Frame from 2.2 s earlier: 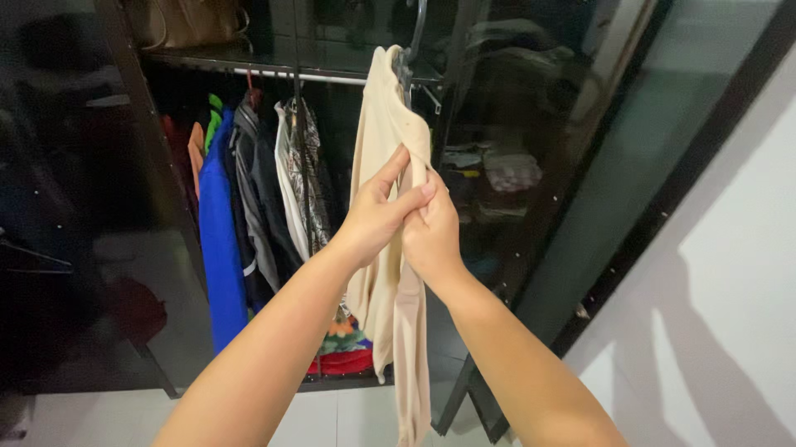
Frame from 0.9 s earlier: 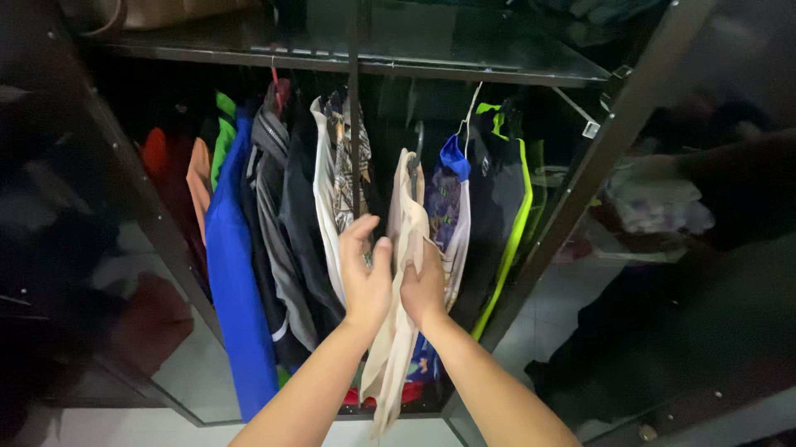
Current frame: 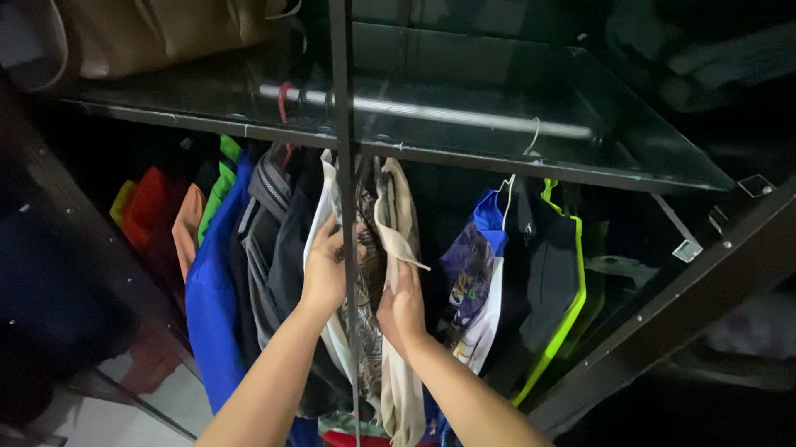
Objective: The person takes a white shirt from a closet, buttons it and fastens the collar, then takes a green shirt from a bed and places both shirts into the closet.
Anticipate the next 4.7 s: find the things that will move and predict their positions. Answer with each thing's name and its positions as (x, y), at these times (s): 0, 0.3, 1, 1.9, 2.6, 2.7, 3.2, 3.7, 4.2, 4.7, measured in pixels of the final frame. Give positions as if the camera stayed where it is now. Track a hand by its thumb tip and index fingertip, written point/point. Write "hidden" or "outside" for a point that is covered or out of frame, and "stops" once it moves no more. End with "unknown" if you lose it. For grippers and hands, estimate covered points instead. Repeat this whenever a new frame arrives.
beige shirt on a hanger: (400, 279) (399, 276) (398, 275) (393, 277) (391, 294) stops
left hand: (358, 253)/(357, 229) (338, 246)/(344, 219) (353, 240)/(345, 201) (318, 283)/(322, 244) (328, 270)/(322, 230) (321, 268)/(315, 225) (251, 276)/(224, 210) (199, 274)/(124, 179) outside unknown
right hand: (390, 282)/(399, 246) (384, 269)/(394, 231) (363, 228)/(383, 198) (349, 253)/(350, 249) (365, 244)/(360, 235) (375, 235)/(375, 222) (334, 257)/(370, 205) (342, 255)/(389, 174) (466, 414)/(523, 317) outside

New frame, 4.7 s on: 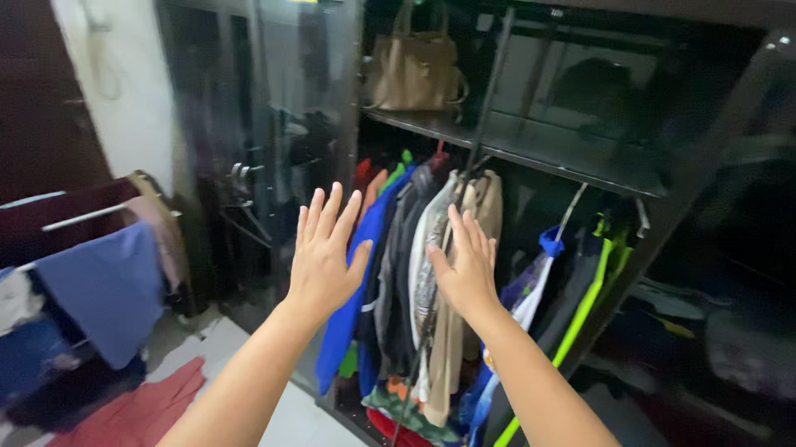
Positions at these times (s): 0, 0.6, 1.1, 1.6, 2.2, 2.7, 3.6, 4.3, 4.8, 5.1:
left hand: (367, 244)/(356, 192) (2, 283)/outside unknown
right hand: (430, 251)/(453, 208) (152, 262)/(168, 202) outside unknown

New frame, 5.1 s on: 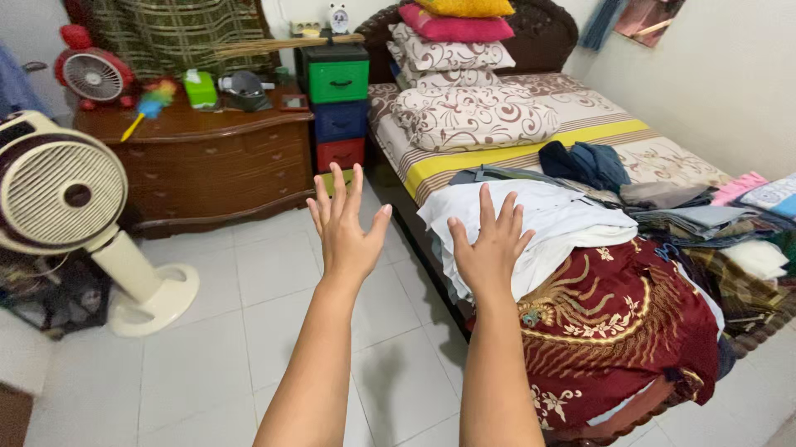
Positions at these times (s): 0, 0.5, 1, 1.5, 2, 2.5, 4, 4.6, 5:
left hand: (388, 210)/(358, 166) (377, 147)/(356, 109) (385, 120)/(368, 89) (429, 63)/(413, 30) (453, 62)/(441, 34) (462, 55)/(458, 24) (487, 103)/(489, 80) (496, 108)/(497, 91) (497, 102)/(499, 87)
right hand: (450, 223)/(485, 187) (421, 163)/(451, 131) (420, 133)/(446, 107) (464, 81)/(489, 57) (488, 73)/(511, 53) (489, 68)/(513, 49) (528, 132)/(560, 121) (542, 146)/(576, 137) (542, 137)/(576, 126)

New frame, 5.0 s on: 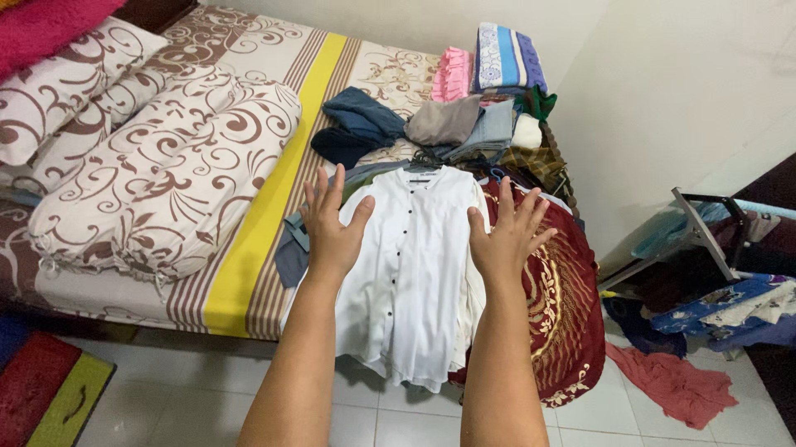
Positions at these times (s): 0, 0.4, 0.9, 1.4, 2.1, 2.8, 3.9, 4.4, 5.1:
white button-up shirt on a black hanger: (397, 273) (397, 273) (397, 273) (397, 273) (397, 273) (397, 273) (402, 241) (394, 239) (411, 217)
left hand: (372, 202)/(339, 167) (310, 182)/(280, 145) (266, 184)/(244, 152) (328, 157)/(316, 135) (381, 151)/(372, 143) (376, 162)/(369, 159) (386, 155)/(390, 158) (383, 135)/(393, 138) (433, 95)/(425, 109)
right hand: (470, 212)/(506, 179) (424, 193)/(461, 161) (382, 194)/(417, 166) (408, 160)/(433, 141) (431, 179)/(438, 171) (414, 192)/(422, 185) (428, 188)/(433, 182) (457, 163)/(468, 160) (482, 105)/(500, 108)

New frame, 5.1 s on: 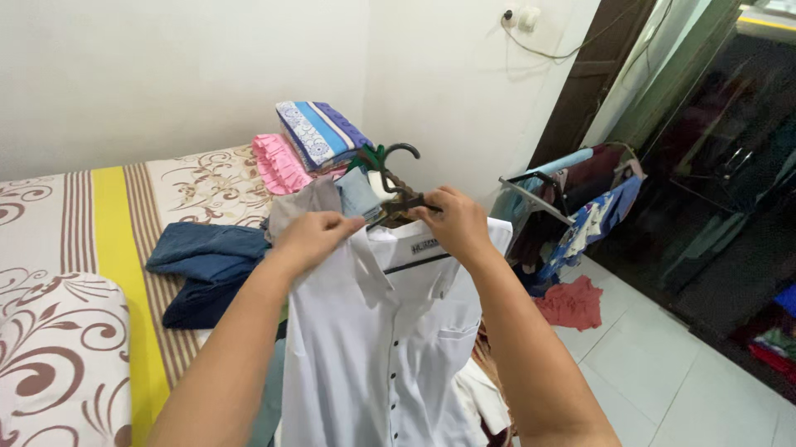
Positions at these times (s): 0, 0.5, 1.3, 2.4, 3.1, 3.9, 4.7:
white button-up shirt on a black hanger: (388, 341) (391, 323) (375, 294) (347, 329) stops
left hand: (358, 223)/(345, 233) (374, 195)/(365, 204) (311, 228)/(323, 231) (352, 245)/(357, 235) (336, 252)/(347, 247) (351, 250)/(353, 246) (370, 249)/(363, 247)
right hand: (413, 210)/(426, 204) (427, 201)/(441, 198) (463, 152)/(477, 165) (383, 189)/(397, 192) (382, 192)/(398, 200) (390, 189)/(403, 200) (400, 193)/(400, 183)

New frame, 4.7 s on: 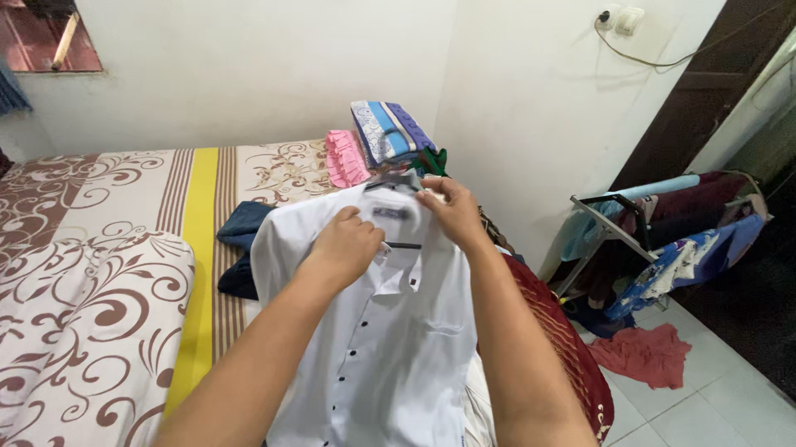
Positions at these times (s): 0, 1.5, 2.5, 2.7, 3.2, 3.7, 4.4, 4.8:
white button-up shirt on a black hanger: (367, 323) (376, 363) (369, 360) (368, 360) (363, 355) (360, 349) (368, 355) (369, 356)
left hand: (378, 245)/(373, 242) (361, 298)/(362, 298) (354, 293)/(355, 293) (353, 291)/(353, 293) (351, 290)/(351, 292) (351, 275)/(347, 283) (360, 280)/(358, 284) (359, 284)/(357, 281)
right hand: (418, 194)/(422, 184) (375, 293)/(371, 291) (367, 296)/(364, 287) (366, 296)/(364, 288) (364, 294)/(360, 286) (362, 287)/(357, 278) (367, 282)/(363, 288) (368, 280)/(367, 290)

